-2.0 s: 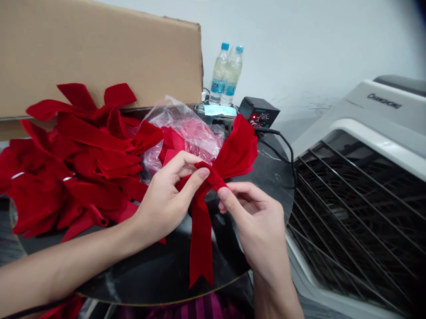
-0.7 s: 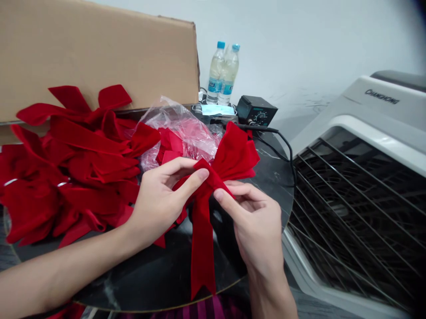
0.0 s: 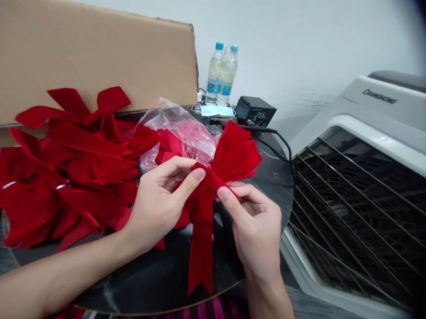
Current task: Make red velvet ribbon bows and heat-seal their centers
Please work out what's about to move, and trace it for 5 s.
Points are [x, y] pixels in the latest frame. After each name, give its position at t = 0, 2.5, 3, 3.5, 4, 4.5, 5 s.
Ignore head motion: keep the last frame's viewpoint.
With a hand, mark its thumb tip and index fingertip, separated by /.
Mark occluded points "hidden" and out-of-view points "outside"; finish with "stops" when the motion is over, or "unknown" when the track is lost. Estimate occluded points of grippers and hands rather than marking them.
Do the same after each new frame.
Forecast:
red velvet bow: [211, 179] [237, 234] [235, 233] [238, 230] [236, 220] [212, 181] [212, 181]
left hand: [206, 172]/[205, 175] [209, 223]/[230, 232] [209, 223]/[229, 229] [207, 223]/[228, 227] [210, 213]/[229, 212] [211, 179]/[204, 177] [212, 178]/[207, 176]
right hand: [220, 191]/[223, 197] [254, 250]/[241, 233] [254, 249]/[234, 234] unknown

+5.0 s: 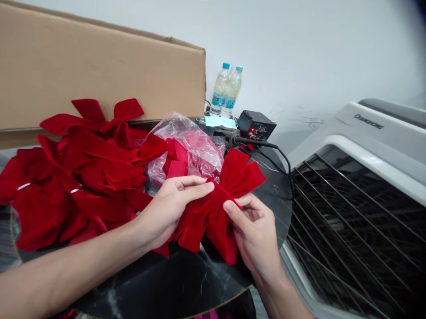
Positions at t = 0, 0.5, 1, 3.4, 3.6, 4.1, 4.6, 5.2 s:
red velvet bow: [219, 192] [221, 196] [223, 200] [213, 193] [213, 192] [217, 203] [216, 216] [212, 219]
left hand: [220, 190]/[215, 188] [220, 188]/[215, 186] [226, 206]/[225, 200] [217, 192]/[202, 196] [215, 190]/[203, 195] [220, 201]/[209, 205] [224, 220]/[213, 216] [219, 225]/[217, 187]

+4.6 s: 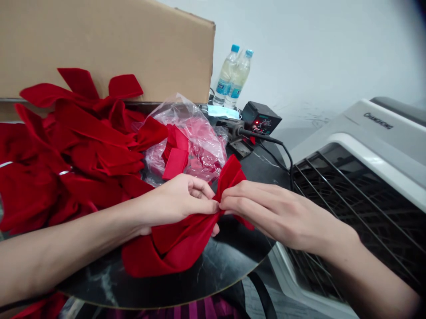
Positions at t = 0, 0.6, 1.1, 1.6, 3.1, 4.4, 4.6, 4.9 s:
red velvet bow: [219, 206] [214, 210] [213, 207] [213, 195] [212, 180] stops
left hand: [227, 211]/[215, 207] [222, 216]/[221, 178] [222, 216]/[220, 178] [214, 207]/[210, 202] [214, 180]/[204, 175] [214, 176]/[207, 174] stops
right hand: [241, 209]/[224, 208] [223, 209]/[217, 206] [218, 210]/[207, 207] [226, 194]/[216, 193] [218, 196]/[213, 201] [216, 191]/[210, 195] [223, 194]/[220, 197] [229, 188]/[224, 181]

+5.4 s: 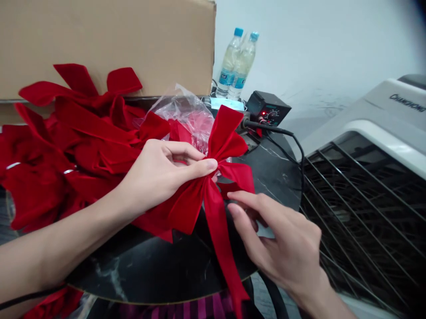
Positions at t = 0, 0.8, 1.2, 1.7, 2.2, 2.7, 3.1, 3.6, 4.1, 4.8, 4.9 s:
red velvet bow: [214, 168] [224, 176] [228, 177] [227, 176] [223, 171] [219, 173] [211, 176] [210, 179] stops
black soldering iron: [258, 126] [258, 126] [258, 126] [258, 126] [258, 126] [277, 121] [295, 160] [263, 177] [255, 178] stops
left hand: [216, 168]/[213, 168] [223, 179]/[219, 150] [227, 178]/[232, 174] [230, 176]/[232, 168] [225, 169]/[225, 163] [220, 172]/[220, 165] [210, 177]/[215, 171] [208, 181]/[215, 174] stops
right hand: [229, 202]/[225, 194] [230, 180]/[225, 190] [233, 178]/[226, 188] [231, 178]/[226, 189] [250, 129]/[255, 130] [273, 121]/[273, 120] [313, 153]/[304, 151] [267, 173]/[267, 177] [255, 180]/[256, 175] [251, 180]/[254, 176] [251, 182]/[255, 177]

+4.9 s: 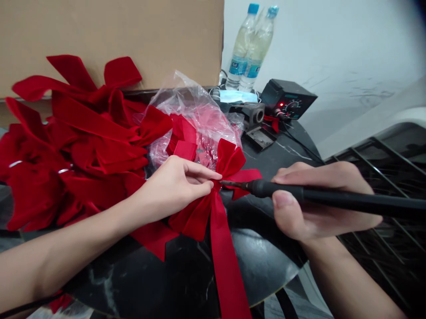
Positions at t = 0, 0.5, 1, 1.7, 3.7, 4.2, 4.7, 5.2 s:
red velvet bow: [217, 184] [217, 184] [217, 185] [215, 184] [216, 185] [217, 181] [218, 180] [222, 165]
black soldering iron: [276, 190] [274, 190] [273, 189] [277, 193] [282, 192] [379, 115] [304, 103] [272, 106]
left hand: [215, 188]/[224, 178] [216, 188]/[224, 179] [218, 188]/[225, 178] [212, 186]/[222, 179] [213, 187]/[225, 179] [215, 179]/[221, 172] [217, 179]/[225, 171] [219, 164]/[218, 152]
right hand: [267, 189]/[274, 184] [264, 188]/[268, 183] [264, 188]/[267, 182] [272, 192]/[274, 189] [277, 189]/[274, 186] [380, 112]/[401, 118] [296, 104]/[303, 108] [262, 115]/[265, 112]

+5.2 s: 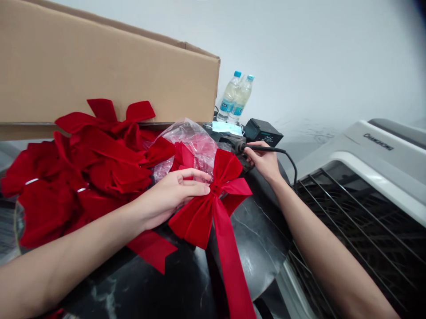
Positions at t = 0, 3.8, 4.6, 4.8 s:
red velvet bow: [82, 190] [82, 190] [78, 170] [92, 133]
left hand: [214, 188]/[213, 179] outside [30, 219]/[47, 183] [27, 207]/[40, 183]
right hand: [244, 149]/[247, 146] [116, 182]/[127, 170] [62, 163]/[90, 174] [53, 122]/[112, 144]

